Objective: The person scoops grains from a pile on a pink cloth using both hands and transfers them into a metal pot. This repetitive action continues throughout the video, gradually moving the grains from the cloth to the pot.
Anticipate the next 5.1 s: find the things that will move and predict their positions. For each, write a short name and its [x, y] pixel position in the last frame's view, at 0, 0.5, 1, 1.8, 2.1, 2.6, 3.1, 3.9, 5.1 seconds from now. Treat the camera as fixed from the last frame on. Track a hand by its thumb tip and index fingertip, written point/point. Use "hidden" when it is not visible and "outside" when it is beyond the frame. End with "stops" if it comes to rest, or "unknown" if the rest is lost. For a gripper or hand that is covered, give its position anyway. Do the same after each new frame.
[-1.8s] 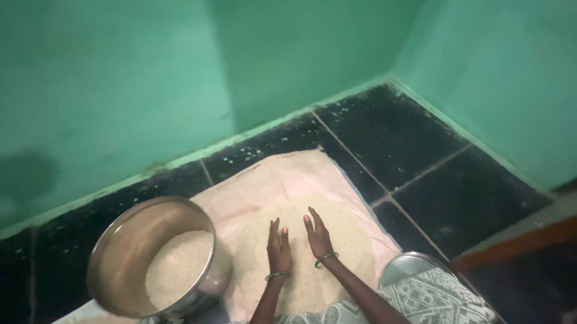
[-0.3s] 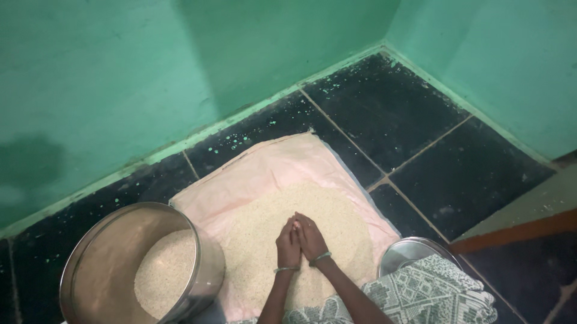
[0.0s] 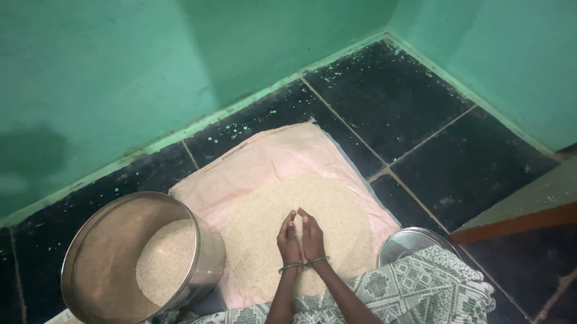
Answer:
handful of rice grains: [298, 225] [300, 232] [301, 230] [273, 223] [214, 239] hidden hidden hidden hidden
left hand: [289, 222]/[292, 213] [285, 225]/[290, 216] [285, 223]/[292, 213] [247, 216]/[257, 199] [179, 238]/[192, 217] [138, 246]/[145, 236] [142, 246]/[155, 230] [254, 223]/[236, 198] [291, 212]/[287, 198]
right hand: [307, 218]/[301, 211] [309, 220]/[304, 215] [315, 218]/[303, 212] [294, 204]/[275, 194] [235, 212]/[213, 203] [151, 248]/[146, 253] [151, 243]/[148, 240] [252, 219]/[232, 201] [296, 209]/[293, 197]

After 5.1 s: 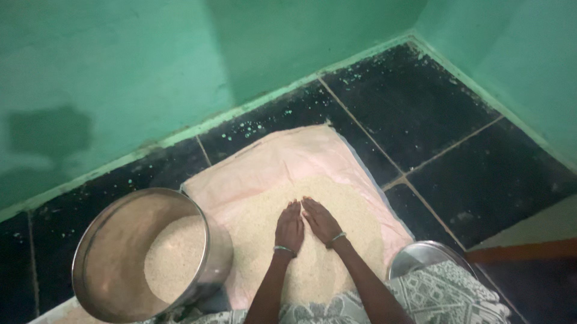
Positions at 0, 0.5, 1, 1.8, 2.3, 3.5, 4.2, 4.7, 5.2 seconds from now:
handful of rice grains: hidden hidden [316, 250] [308, 242] [234, 240] hidden hidden hidden hidden
left hand: [300, 217]/[297, 202] [303, 235]/[304, 222] [301, 241]/[308, 229] [283, 234]/[298, 220] [200, 243]/[217, 216] [142, 222]/[154, 213] [149, 256]/[135, 236] [303, 261]/[290, 241] [288, 235]/[270, 224]
right hand: [305, 214]/[303, 201] [313, 235]/[311, 222] [331, 239]/[316, 231] [329, 233]/[312, 220] [254, 222]/[228, 209] [158, 229]/[148, 243] [183, 240]/[177, 241] [307, 258]/[316, 236] [324, 224]/[337, 212]

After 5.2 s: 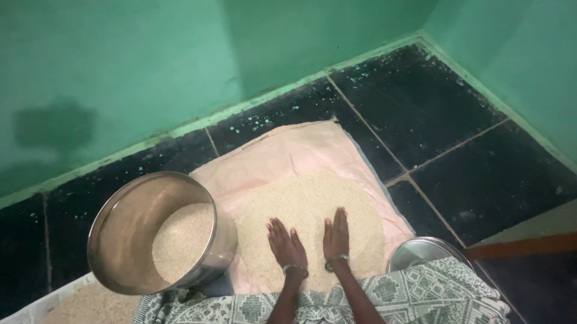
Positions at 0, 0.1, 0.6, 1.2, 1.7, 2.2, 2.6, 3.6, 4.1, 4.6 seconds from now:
handful of rice grains: hidden hidden [310, 230] [318, 245] [320, 243] [325, 242] [321, 233] [167, 237] hidden hidden
left hand: [293, 229]/[275, 218] [291, 222]/[278, 210] [296, 218]/[302, 210] [302, 237]/[312, 227] [306, 239]/[312, 226] [308, 236]/[314, 223] [301, 226]/[310, 211] [141, 235]/[150, 215] [157, 215]/[173, 207] [158, 220]/[176, 206]
right hand: [328, 220]/[341, 209] [326, 212]/[333, 201] [317, 213]/[309, 208] [332, 235]/[319, 225] [339, 238]/[324, 228] [345, 235]/[333, 224] [346, 225]/[334, 215] [172, 220]/[160, 217] [172, 213]/[166, 221] [182, 208]/[180, 196]

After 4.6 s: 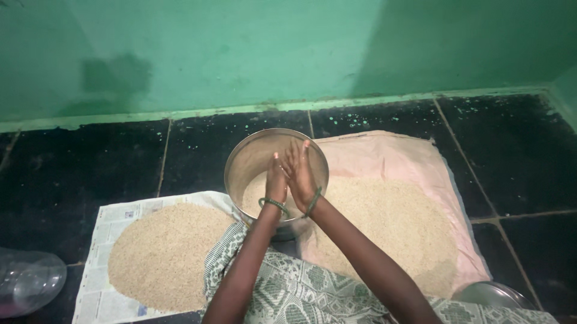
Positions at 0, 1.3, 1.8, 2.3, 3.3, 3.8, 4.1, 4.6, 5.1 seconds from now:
handful of rice grains: hidden hidden hidden hidden [377, 219] [386, 217] [387, 203] [317, 164] hidden
left hand: [276, 155]/[283, 152] [377, 199]/[371, 188] [359, 215]/[349, 199] [369, 201]/[358, 187] [365, 201]/[369, 200] [375, 197]/[380, 198] [371, 182]/[378, 180] [295, 146]/[302, 140] [264, 139]/[265, 141]
right hand: [309, 148]/[294, 144] [398, 197]/[387, 185] [389, 213]/[399, 204] [372, 200]/[383, 188] [392, 213]/[387, 211] [404, 211]/[401, 211] [408, 192]/[404, 192] [340, 145]/[333, 144] [286, 137]/[267, 141]

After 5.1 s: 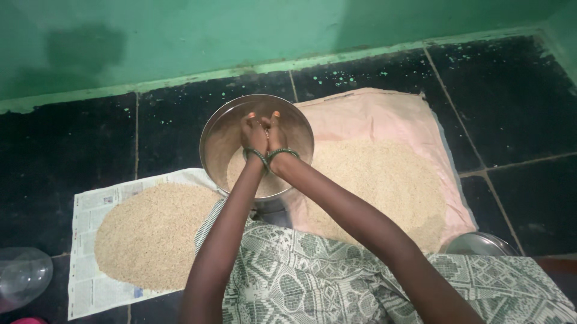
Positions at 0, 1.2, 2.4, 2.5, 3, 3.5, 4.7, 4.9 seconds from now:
left hand: [254, 115]/[256, 117] [249, 117]/[254, 120] [230, 109]/[244, 105] [229, 107]/[243, 103] [213, 100]/[237, 92] [225, 112]/[229, 91] [339, 177]/[327, 163] [334, 174]/[318, 162]
right hand: [278, 112]/[258, 117] [278, 103]/[255, 106] [257, 114]/[241, 107] [244, 117]/[231, 105] [265, 112]/[259, 106] [266, 117]/[230, 129] [410, 184]/[427, 177] [417, 183]/[435, 177]

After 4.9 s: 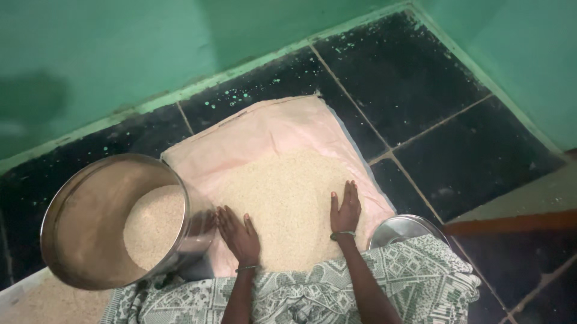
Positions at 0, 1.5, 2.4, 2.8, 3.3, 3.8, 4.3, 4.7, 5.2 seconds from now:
handful of rice grains: hidden [298, 219] [303, 229] [256, 236] [122, 230] hidden hidden hidden hidden
left hand: [246, 215]/[224, 207] [276, 206]/[287, 194] [285, 215]/[294, 197] [220, 230]/[236, 198] [78, 224]/[88, 191] [97, 199]/[123, 189] [99, 241]/[100, 234] [124, 233]/[110, 230] [246, 228]/[247, 212]
right hand: [335, 196]/[350, 184] [317, 203]/[302, 194] [321, 210]/[306, 196] [280, 207]/[258, 188] [114, 210]/[101, 191] [119, 199]/[127, 198] [124, 208]/[120, 200] [138, 220]/[110, 201] [302, 205]/[313, 180]

